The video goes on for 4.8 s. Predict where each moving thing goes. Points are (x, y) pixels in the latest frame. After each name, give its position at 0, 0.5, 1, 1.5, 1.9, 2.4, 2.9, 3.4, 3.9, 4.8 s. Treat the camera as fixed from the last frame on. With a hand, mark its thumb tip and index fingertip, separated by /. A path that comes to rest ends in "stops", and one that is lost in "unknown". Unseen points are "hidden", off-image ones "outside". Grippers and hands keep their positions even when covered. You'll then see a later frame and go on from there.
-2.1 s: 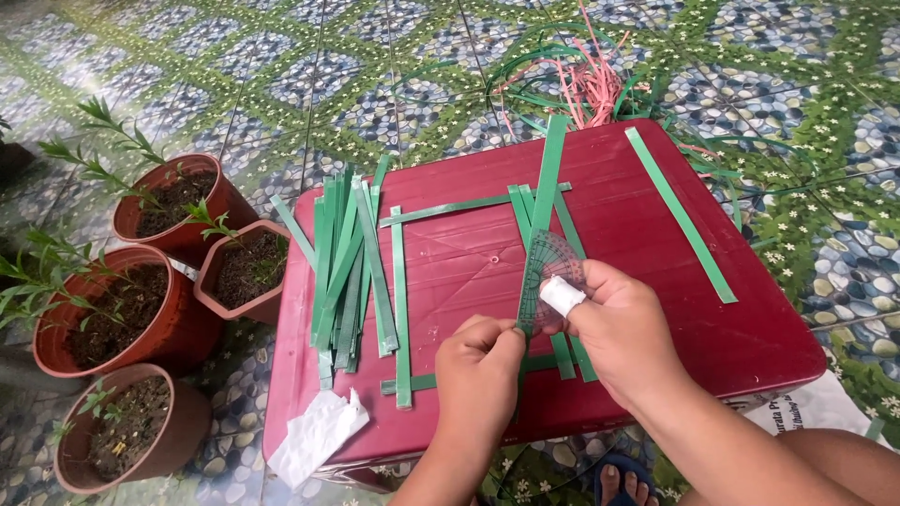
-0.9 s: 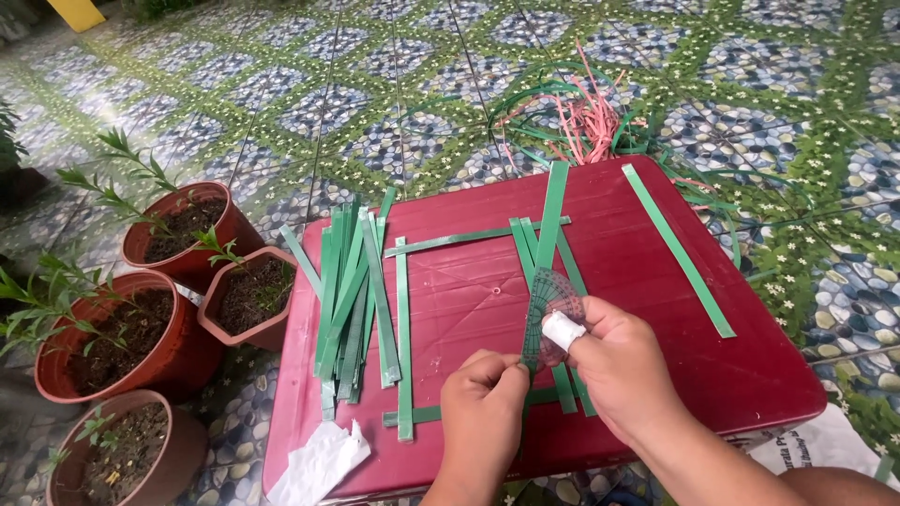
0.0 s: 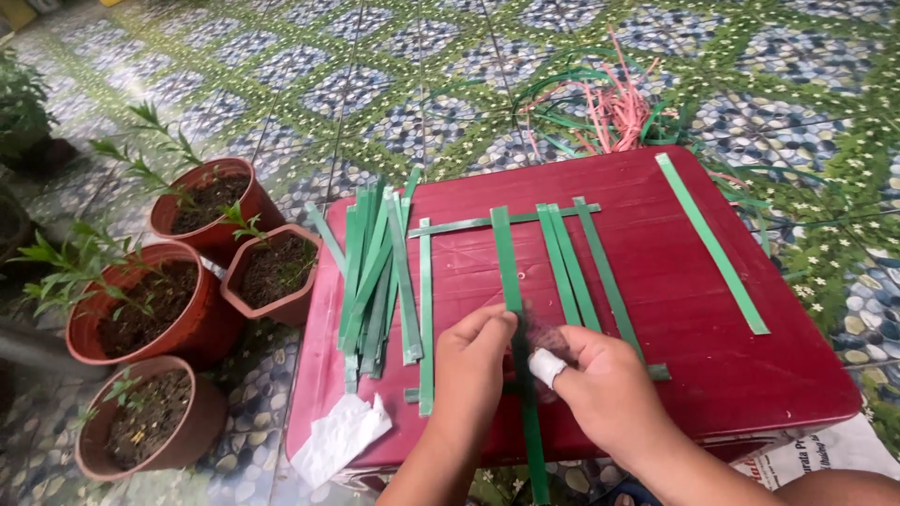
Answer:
clear plastic protractor: (539, 354) (529, 360) (595, 288) (583, 300) (583, 300) (583, 300) (691, 252) stops
green plastic strip: (520, 344) (510, 352) (540, 366) (560, 370) (560, 369) (562, 370) (540, 358) (524, 355) (534, 327) (552, 304)
left hand: (511, 320)/(536, 310) (499, 328)/(523, 323) (535, 348)/(527, 384) (554, 359)/(573, 372) (551, 357)/(559, 374) (549, 357)/(549, 384) (533, 329)/(559, 321) (521, 320)/(549, 302) (535, 295)/(520, 266) (548, 340)/(547, 330)
right hand: (537, 359)/(528, 363) (528, 368)/(522, 376) (594, 303)/(582, 281) (581, 312)/(571, 292) (577, 307)/(566, 303) (577, 308)/(567, 304) (698, 259)/(696, 233) stops

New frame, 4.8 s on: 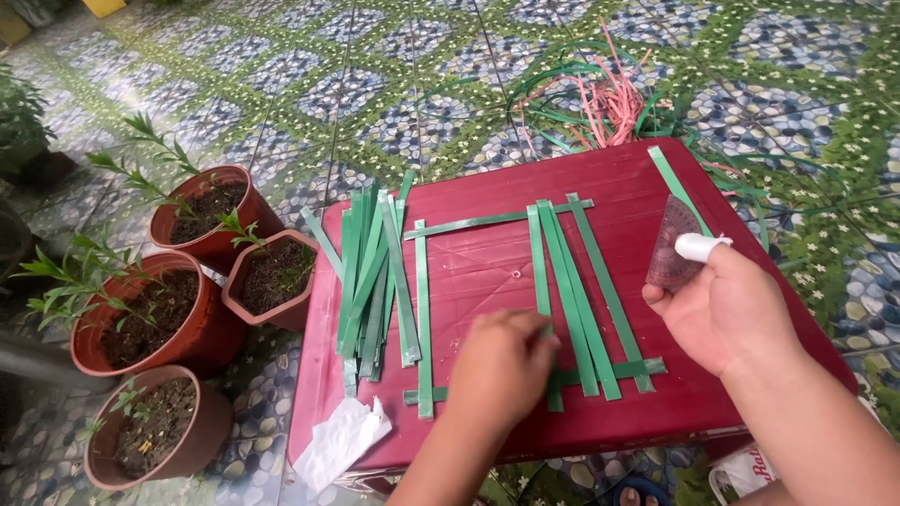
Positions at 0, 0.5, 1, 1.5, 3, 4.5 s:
clear plastic protractor: (674, 246) (672, 247) (647, 261) (571, 316) hidden (706, 299)
green plastic strip: (398, 281) (395, 269) (446, 226) (499, 239) (578, 308) (583, 284)
left hand: (541, 339)/(540, 329) (388, 327)/(391, 321) (441, 303)/(447, 307) (506, 309)/(516, 309) (505, 361)/(521, 408) (499, 332)/(493, 371)
right hand: (686, 249)/(684, 231) (684, 251)/(681, 233) (656, 266)/(635, 232) (574, 317)/(558, 301) (609, 297)/(576, 287) (687, 247)/(646, 231)

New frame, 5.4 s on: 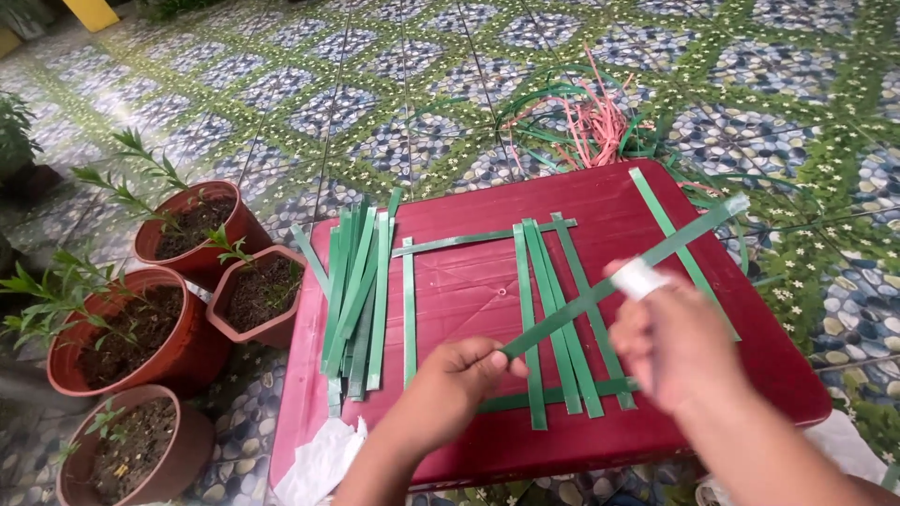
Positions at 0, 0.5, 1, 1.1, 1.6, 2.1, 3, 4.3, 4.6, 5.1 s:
clear plastic protractor: (611, 409) (571, 460) (568, 476) (577, 492) (580, 475) (580, 477) (587, 403) (645, 346) (662, 317) (570, 330)
green plastic strip: (612, 285) (529, 326) (522, 341) (482, 326) (453, 311) (473, 308) (641, 235) (553, 390) (497, 352) (472, 316)
left hand: (505, 353)/(526, 374) (498, 331)/(512, 336) (512, 354)/(511, 369) (488, 336)/(487, 355) (458, 317)/(461, 341) (492, 328)/(497, 353) (533, 368)/(521, 395) (525, 440)/(513, 451) (494, 361)/(495, 378) (481, 342)/(489, 327)
right hand: (632, 308)/(605, 275) (528, 413)/(548, 421) (507, 437)/(553, 445) (510, 457)/(554, 459) (515, 436)/(556, 441) (518, 443)/(558, 436) (540, 351)/(517, 346) (621, 306)/(587, 285) (656, 263)/(612, 276) (576, 315)/(564, 300)

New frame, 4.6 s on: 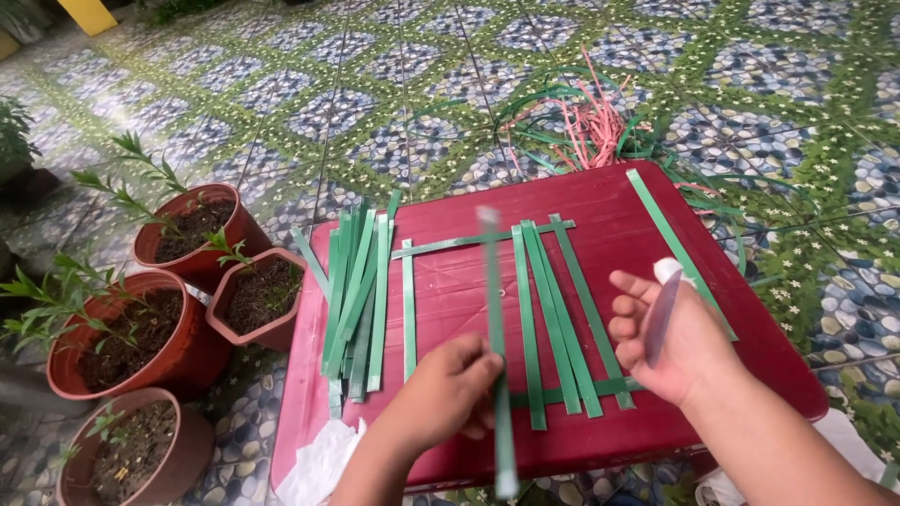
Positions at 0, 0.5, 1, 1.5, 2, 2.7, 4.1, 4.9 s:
clear plastic protractor: (661, 318) (571, 330) (530, 353) (544, 342) (539, 348) (534, 352) (533, 352) (526, 369)
green plastic strip: (498, 351) (473, 316) (480, 283) (522, 273) (517, 266) (509, 259) (504, 257) (485, 271)
left hand: (494, 361)/(495, 378) (482, 341)/(490, 326) (490, 322)/(504, 316) (521, 358)/(532, 320) (515, 352)/(525, 313) (509, 349)/(517, 311) (512, 351)/(524, 321) (493, 338)/(502, 329)
right hand: (656, 264)/(612, 277) (577, 316)/(565, 300) (529, 369)/(511, 340) (539, 362)/(518, 335) (531, 364)/(515, 340) (527, 365)/(508, 334) (523, 370)/(508, 350) (514, 380)/(501, 368)

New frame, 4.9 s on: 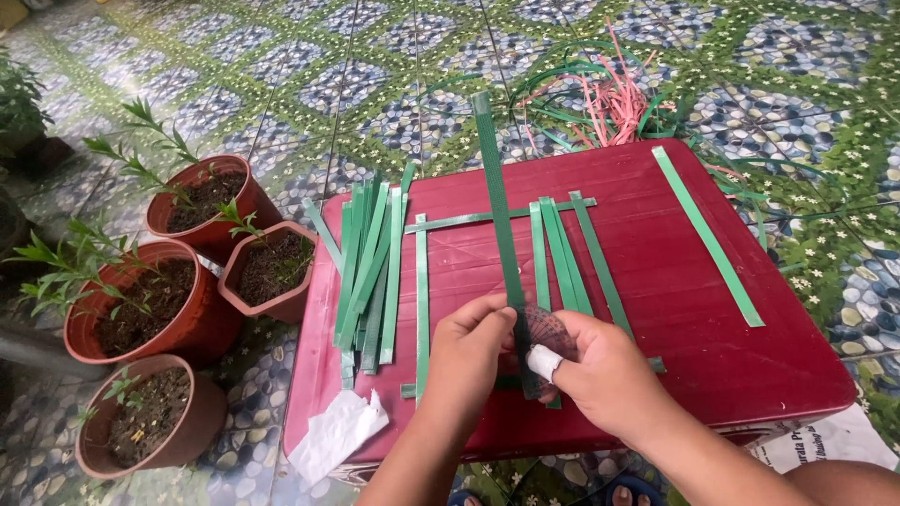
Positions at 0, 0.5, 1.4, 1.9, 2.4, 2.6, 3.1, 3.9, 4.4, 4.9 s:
clear plastic protractor: (543, 346) (550, 334) (556, 331) (557, 330) (554, 329) (554, 331) (547, 341) (535, 353) (552, 334) (586, 284)
green plastic strip: (503, 245) (528, 242) (536, 232) (537, 233) (533, 232) (533, 232) (518, 244) (498, 254) (478, 248) (559, 269)
left hand: (510, 313)/(519, 305) (522, 329)/(542, 305) (532, 334)/(544, 302) (532, 335)/(545, 302) (532, 334)/(546, 302) (532, 335)/(546, 304) (517, 326)/(541, 313) (503, 321)/(524, 313) (483, 310)/(509, 302) (534, 342)/(540, 362)
right hand: (530, 356)/(517, 344) (542, 352)/(524, 328) (545, 342)/(527, 318) (547, 342)/(528, 319) (547, 344)/(528, 322) (544, 344)/(527, 326) (536, 353)/(523, 347) (524, 363)/(511, 355) (537, 350)/(529, 336) (575, 300)/(567, 278)

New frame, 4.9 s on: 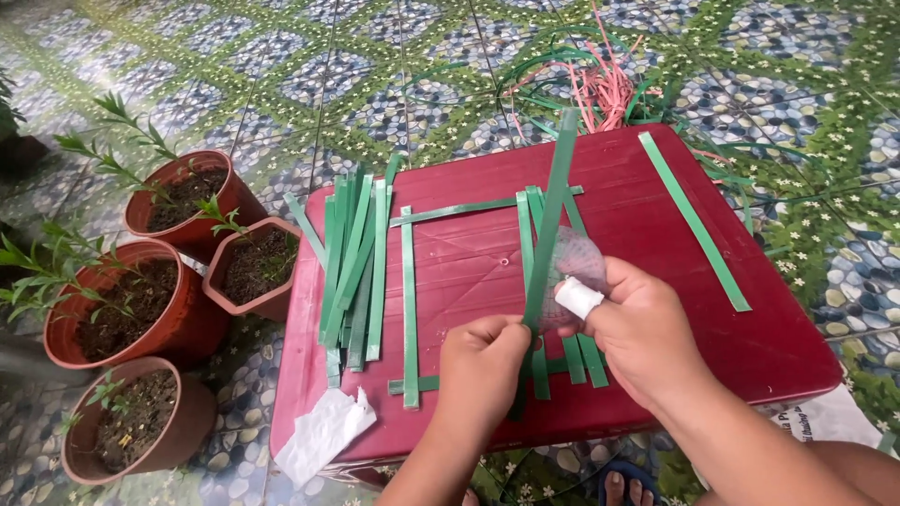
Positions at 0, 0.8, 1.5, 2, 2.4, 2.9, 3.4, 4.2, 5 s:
clear plastic protractor: (572, 274) (565, 281) (564, 285) (565, 287) (564, 287) (564, 288) (566, 287) (567, 294) (517, 342)
green plastic strip: (544, 260) (551, 264) (549, 271) (547, 274) (548, 273) (549, 273) (549, 274) (547, 287) (499, 337)
left hand: (521, 335)/(527, 355) (524, 341)/(551, 349) (525, 342)/(535, 365) (526, 345)/(539, 364) (526, 345)/(552, 352) (527, 345)/(551, 356) (528, 346)/(533, 369) (521, 337)/(551, 332) (489, 312)/(507, 318)
right hand: (561, 291)/(553, 269) (555, 294)/(550, 283) (556, 299)/(548, 287) (555, 303)/(546, 292) (556, 306)/(544, 293) (561, 309)/(548, 291) (563, 311)/(550, 295) (562, 317)/(550, 302) (512, 356)/(519, 371)

